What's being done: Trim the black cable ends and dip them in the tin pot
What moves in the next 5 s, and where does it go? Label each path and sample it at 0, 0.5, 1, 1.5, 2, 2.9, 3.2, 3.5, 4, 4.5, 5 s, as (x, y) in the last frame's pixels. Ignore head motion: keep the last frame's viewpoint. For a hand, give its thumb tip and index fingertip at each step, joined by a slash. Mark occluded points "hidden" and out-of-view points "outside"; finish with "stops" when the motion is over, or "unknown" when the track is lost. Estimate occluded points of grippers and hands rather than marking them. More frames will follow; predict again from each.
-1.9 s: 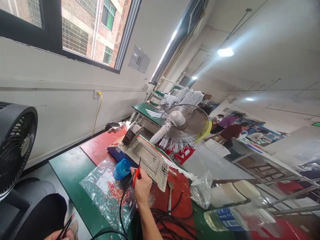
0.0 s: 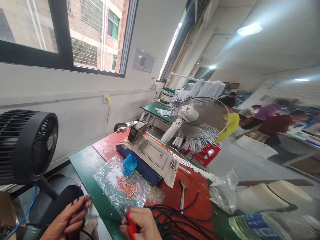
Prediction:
red-handled scissors: (131, 225) (131, 220) (132, 216) (130, 221) (131, 220) (140, 213) (125, 234) (122, 234) (132, 226) (125, 222) (126, 220)
small bunch of black cables: hidden (77, 208) (87, 214) (98, 220) (100, 220) (98, 217) (96, 215) (96, 214) (98, 217) stops
black cable: (90, 235) (105, 209) (106, 231) (115, 230) (115, 231) (118, 235) (108, 238) stops

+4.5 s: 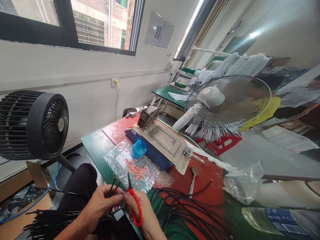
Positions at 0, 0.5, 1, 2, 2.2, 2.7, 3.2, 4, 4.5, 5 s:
red-handled scissors: (134, 200) (134, 199) (133, 198) (133, 197) (134, 197) (132, 198) (132, 199) (132, 202) (116, 210) (119, 203)
small bunch of black cables: (110, 193) (110, 194) (110, 194) (111, 196) (110, 195) (110, 198) (110, 192) (106, 188) (105, 186) (103, 185)
black cable: (119, 209) (118, 211) (118, 211) (120, 208) (119, 209) (121, 208) (118, 210) (115, 214) (108, 207) (112, 209)
left hand: (125, 195)/(124, 196) (125, 192)/(124, 200) (124, 191)/(124, 200) (124, 198)/(123, 202) (124, 198)/(121, 203) (123, 203)/(121, 206) (122, 193)/(119, 196) (118, 187)/(121, 188) (115, 187)/(117, 183) (113, 181)/(116, 179)
right hand: (124, 192)/(124, 207) (125, 189)/(125, 204) (127, 187)/(125, 204) (124, 191)/(127, 205) (124, 191)/(127, 205) (124, 195)/(126, 204) (125, 194)/(123, 205) (119, 195)/(121, 202) (114, 209)/(110, 201) (120, 199)/(114, 191)

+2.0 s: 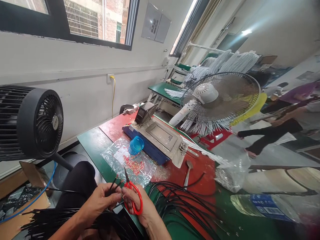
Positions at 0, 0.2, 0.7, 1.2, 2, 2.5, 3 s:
red-handled scissors: (132, 192) (132, 192) (131, 194) (130, 194) (130, 197) (115, 205) (118, 198)
small bunch of black cables: (110, 192) (109, 192) (108, 194) (108, 188) (105, 185) (103, 183) (102, 182)
black cable: (119, 203) (119, 204) (120, 204) (117, 205) (114, 209) (107, 203) (111, 205)
left hand: (123, 194)/(122, 198) (122, 194)/(120, 199) (122, 198)/(120, 202) (121, 189)/(118, 192) (117, 184)/(120, 184) (113, 183)/(115, 179) (112, 178)/(115, 176)
right hand: (123, 187)/(125, 200) (123, 187)/(126, 200) (122, 191)/(125, 199) (124, 190)/(122, 200) (118, 191)/(120, 197) (114, 204)/(109, 198) (119, 195)/(113, 188)

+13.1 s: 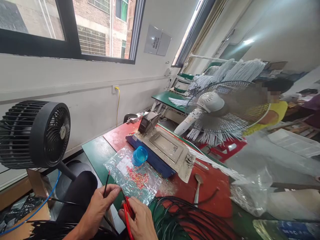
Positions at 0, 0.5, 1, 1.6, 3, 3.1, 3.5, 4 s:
red-handled scissors: (127, 211) (128, 212) (138, 203) (132, 203) (130, 205) stops
small bunch of black cables: (105, 191) (106, 190) (111, 195) (107, 195) stops
left hand: (121, 187)/(121, 192) (122, 188)/(121, 191) (124, 199)/(125, 198) (120, 196)/(118, 208) stops
right hand: (121, 208)/(125, 213) (121, 207)/(129, 220) (131, 191)/(126, 206) (126, 192)/(120, 210) (124, 191)/(120, 215) (123, 192)/(119, 214) (123, 192)/(118, 212) (121, 194)/(118, 212)

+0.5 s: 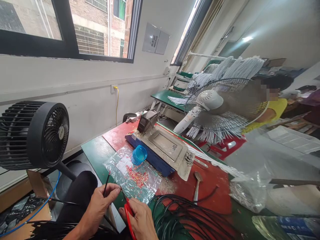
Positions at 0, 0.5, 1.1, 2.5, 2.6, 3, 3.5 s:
red-handled scissors: (128, 211) (138, 202) (131, 202) (129, 204) stops
small bunch of black cables: (105, 190) (111, 194) (107, 194) stops
left hand: (121, 188)/(120, 191) (123, 198)/(125, 197) (120, 195)/(118, 207) stops
right hand: (121, 206)/(129, 218) (130, 190)/(125, 205) (125, 191)/(120, 209) (123, 190)/(120, 214) (122, 191)/(119, 213) (122, 191)/(118, 211) (120, 193)/(117, 211)

